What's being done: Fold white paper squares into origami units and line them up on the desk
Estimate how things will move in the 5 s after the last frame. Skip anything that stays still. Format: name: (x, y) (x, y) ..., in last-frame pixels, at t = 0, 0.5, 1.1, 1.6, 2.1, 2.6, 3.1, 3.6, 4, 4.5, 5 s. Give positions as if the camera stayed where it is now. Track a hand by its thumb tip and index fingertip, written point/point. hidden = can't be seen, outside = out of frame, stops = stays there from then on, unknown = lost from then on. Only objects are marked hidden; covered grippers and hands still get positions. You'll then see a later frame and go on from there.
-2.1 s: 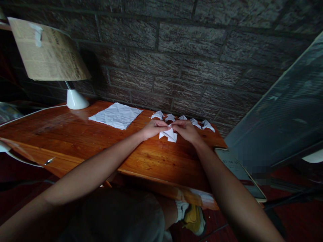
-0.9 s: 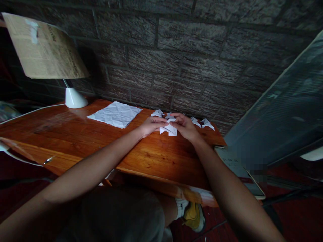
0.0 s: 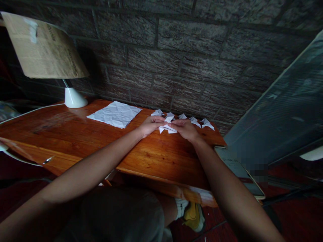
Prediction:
white folded origami piece: (168, 126) (167, 122) (167, 120) (164, 119) (164, 119) (166, 119) (168, 117) stops
left hand: (169, 124)/(167, 121) (167, 119)/(164, 118) (168, 121)/(166, 118) (165, 117)/(162, 117) (164, 117)/(163, 116) (166, 117)/(163, 115) (165, 121)/(164, 120) (163, 120)/(164, 120) (163, 121)/(164, 122) stops
right hand: (167, 124)/(167, 126) (169, 122)/(169, 122) (169, 121)/(168, 122) (167, 122)/(167, 116) (163, 127)/(164, 124) (165, 124)/(165, 126) (166, 121)/(166, 123) (164, 126)/(164, 121) (165, 124)/(164, 123) (167, 122)/(165, 123) (167, 121)/(166, 121)

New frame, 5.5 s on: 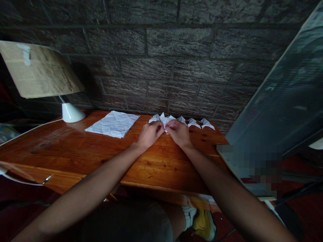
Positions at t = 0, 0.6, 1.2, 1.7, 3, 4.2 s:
left hand: (163, 127)/(164, 127) (163, 126)/(164, 126) (166, 127)/(163, 124) (166, 126)/(160, 115) (167, 128)/(164, 116) (168, 129)/(165, 118)
right hand: (166, 125)/(166, 125) (165, 124)/(165, 125) (166, 122)/(167, 120) (168, 119)/(168, 118) (167, 122)/(168, 121) (166, 122)/(170, 123)

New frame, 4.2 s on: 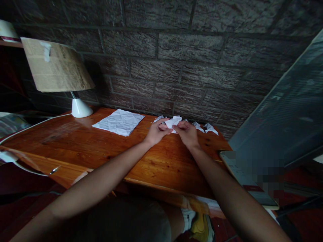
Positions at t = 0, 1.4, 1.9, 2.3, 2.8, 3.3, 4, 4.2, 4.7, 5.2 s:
white folded origami piece: (172, 123) (172, 124) (171, 124) (172, 124) (170, 124) (171, 129) (170, 130) (170, 130) (169, 132) (172, 127)
left hand: (173, 131)/(171, 120) (172, 126)/(170, 120) (173, 125)/(170, 122) (174, 128)/(172, 122) (170, 123)/(169, 122) (173, 125)/(171, 125) (172, 124)/(171, 127) (172, 124)/(172, 126) (172, 124)/(171, 126) (173, 129)/(173, 124)

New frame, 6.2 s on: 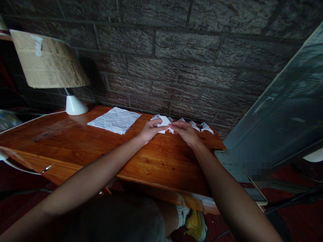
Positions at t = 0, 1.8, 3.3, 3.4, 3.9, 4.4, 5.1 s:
left hand: (169, 128)/(168, 125) (167, 126)/(168, 126) (166, 123)/(164, 121) (166, 125)/(164, 122) (163, 119)/(163, 121) (164, 120)/(163, 122) (165, 120)/(164, 119)

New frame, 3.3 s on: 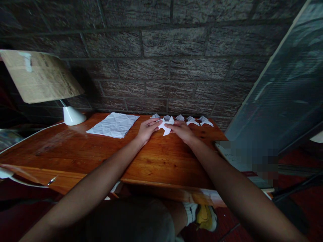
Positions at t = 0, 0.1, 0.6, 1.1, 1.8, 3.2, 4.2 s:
white folded origami piece: (166, 126) (166, 125) (162, 126) (164, 126) (166, 120) (159, 120) (160, 121)

